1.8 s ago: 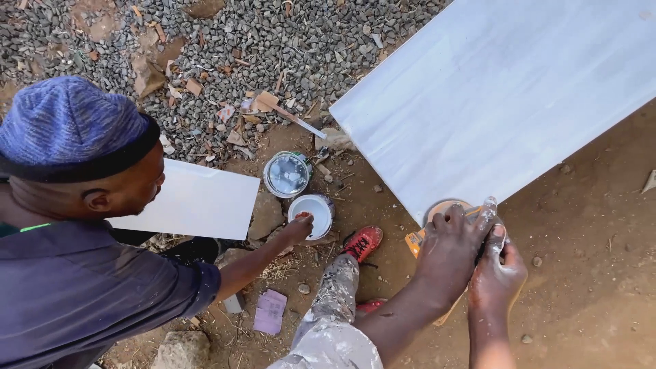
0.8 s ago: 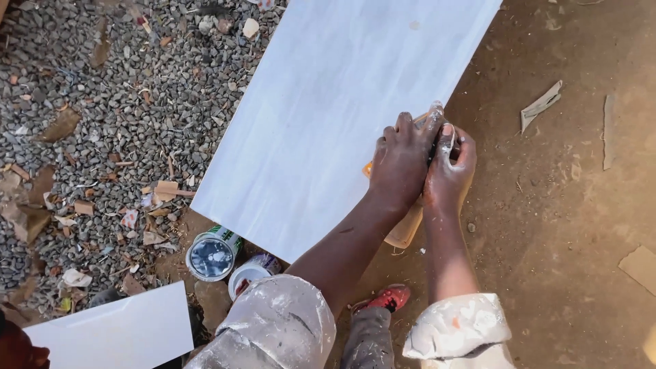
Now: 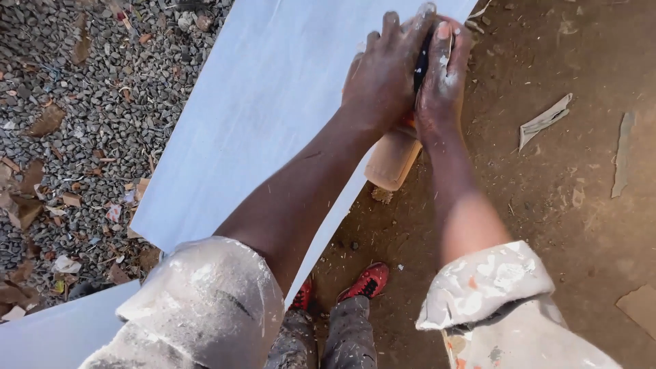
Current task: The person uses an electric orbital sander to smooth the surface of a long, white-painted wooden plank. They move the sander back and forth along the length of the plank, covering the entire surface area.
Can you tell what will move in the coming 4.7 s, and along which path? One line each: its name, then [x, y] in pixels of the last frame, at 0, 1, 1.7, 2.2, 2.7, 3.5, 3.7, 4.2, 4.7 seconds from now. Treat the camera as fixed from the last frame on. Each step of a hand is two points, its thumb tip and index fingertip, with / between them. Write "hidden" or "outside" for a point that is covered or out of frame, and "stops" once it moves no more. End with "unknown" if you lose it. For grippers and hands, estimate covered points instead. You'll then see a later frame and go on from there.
orange and black orbital sander: [410, 92] [309, 252] [409, 88] [423, 67] [298, 263] [415, 77] [408, 82] [299, 279] [325, 261]
left hand: [436, 62]/[431, 10] [323, 238]/[339, 201] [426, 62]/[433, 13] [443, 35]/outside [307, 260]/[318, 224] [442, 51]/outside [438, 56]/outside [304, 283]/[316, 248] [335, 265]/[348, 228]
right hand: [446, 32]/[432, 22] [337, 233]/[344, 202] [447, 37]/[433, 24] [465, 10]/outside [321, 252]/[331, 223] [456, 30]/[449, 14] [452, 35]/[443, 16] [316, 277]/[329, 248] [350, 256]/[359, 230]

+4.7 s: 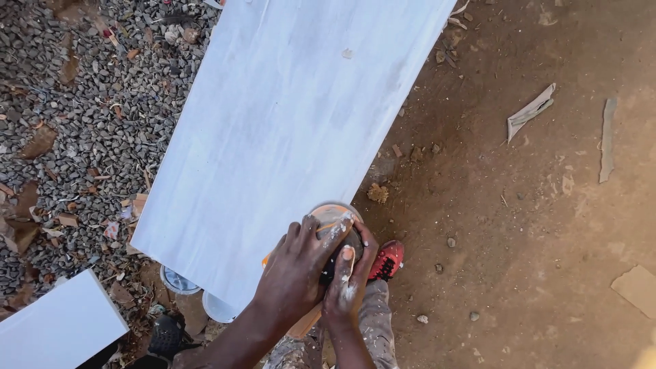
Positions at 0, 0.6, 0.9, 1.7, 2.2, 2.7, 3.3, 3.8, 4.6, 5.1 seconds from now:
orange and black orbital sander: [326, 258] [330, 247] [361, 202] [365, 132] [337, 41] [347, 122] [314, 76] [349, 78] [339, 98] [333, 49]
left hand: [336, 261]/[346, 225] [333, 242]/[340, 204] [363, 192]/[383, 149] [367, 117]/[368, 62] [341, 19]/outside [356, 102]/[356, 68] [317, 66]/[320, 11] [355, 65]/[367, 15] [340, 98]/[344, 35] [341, 39]/outside
right hand: [351, 251]/[357, 226] [349, 228]/[350, 202] [389, 176]/[390, 149] [376, 84]/[373, 64] outside [365, 84]/[364, 73] [327, 27]/[331, 15] [370, 33]/[372, 23] [356, 55]/[353, 43] outside

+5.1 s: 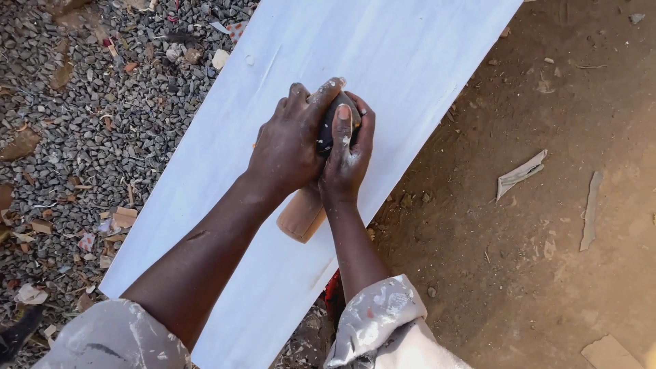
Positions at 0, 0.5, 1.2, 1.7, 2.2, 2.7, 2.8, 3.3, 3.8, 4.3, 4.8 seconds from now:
orange and black orbital sander: [324, 149] [248, 178] [233, 90] [228, 85] [228, 67] [240, 70] [227, 92] [295, 25] outside outside [361, 148]
left hand: [333, 137]/[338, 81] [244, 168]/[221, 125] [252, 86]/[212, 28] [245, 82]/[203, 15] [243, 66]/outside [253, 76]/outside [239, 98]/[210, 28] [314, 11]/outside outside outside [362, 175]/[360, 111]
right hand: [347, 112]/[347, 92] [228, 142]/[233, 124] [299, 109]/[324, 73] [299, 110]/[324, 74] [306, 110]/[325, 72] [307, 110]/[327, 72] [306, 109]/[327, 71] [325, 98]/[352, 66] outside outside outside

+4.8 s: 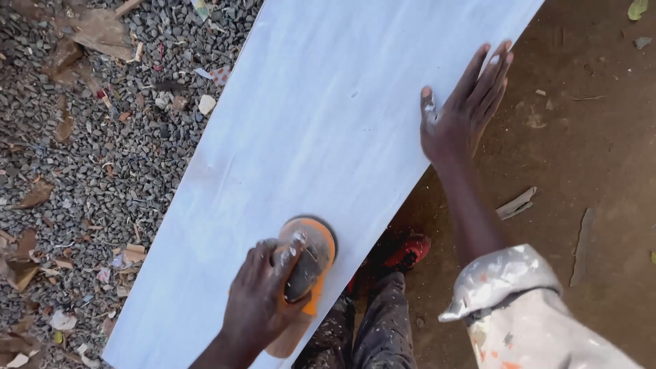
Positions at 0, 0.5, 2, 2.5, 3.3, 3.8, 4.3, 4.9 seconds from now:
orange and black orbital sander: [301, 273] [431, 175] [363, 252] [361, 259] [397, 242] [374, 265] [304, 346] [392, 227]
left hand: [306, 291]/[297, 243] [452, 176]/[454, 114] [367, 250]/[376, 193] [372, 274]/[381, 218] [417, 230]/[410, 179] [385, 243]/[395, 207] [300, 343]/[314, 309] [401, 208]/[414, 168]
right hand: [429, 81]/[488, 48] [445, 194]/[411, 179] [427, 212]/[373, 198] [417, 239]/[419, 234] [408, 240]/[423, 203] [386, 269]/[393, 236] outside/[325, 326] [403, 231]/[417, 200]

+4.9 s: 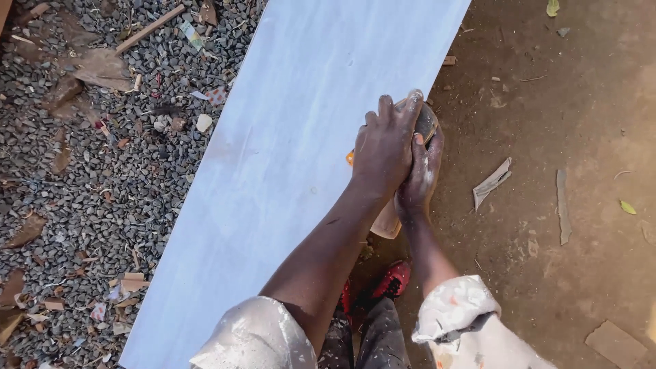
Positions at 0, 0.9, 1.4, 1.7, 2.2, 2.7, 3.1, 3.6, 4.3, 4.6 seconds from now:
orange and black orbital sander: [408, 149] [371, 251] [388, 217] [352, 263] [410, 134] outside outside [439, 85] outside [435, 68]
left hand: [412, 136]/[418, 96] [376, 248]/[377, 212] [393, 201]/[394, 166] [353, 258]/[348, 225] [417, 122]/[421, 80] outside outside [437, 101]/[433, 71] outside [436, 82]/[436, 46]
right hand: [420, 138]/[426, 116] [381, 252]/[390, 223] [401, 211]/[405, 179] [356, 268]/[367, 234] [421, 122]/[433, 97] outside outside [467, 66]/[463, 62] outside [453, 51]/[451, 45]

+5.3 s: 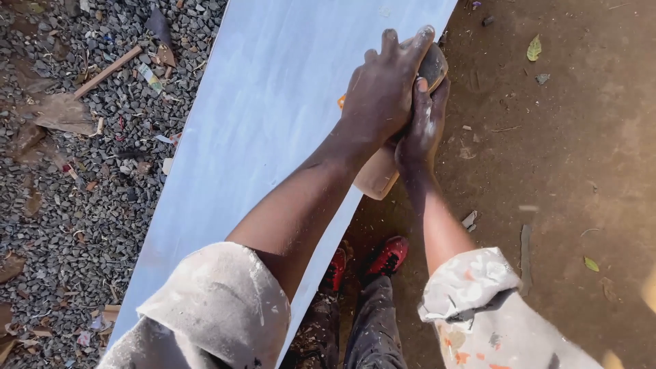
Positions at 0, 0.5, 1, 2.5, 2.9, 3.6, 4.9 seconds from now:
orange and black orbital sander: [412, 97] [366, 159] [374, 151] outside outside [388, 26] [344, 11]
left hand: [419, 83]/[429, 27] [371, 147]/[381, 97] [387, 130]/[383, 87] outside outside [392, 32]/outside [346, 13]/outside
right hand: [419, 78]/[426, 54] [373, 140]/[383, 113] [381, 139]/[391, 109] outside outside [395, 12]/outside outside

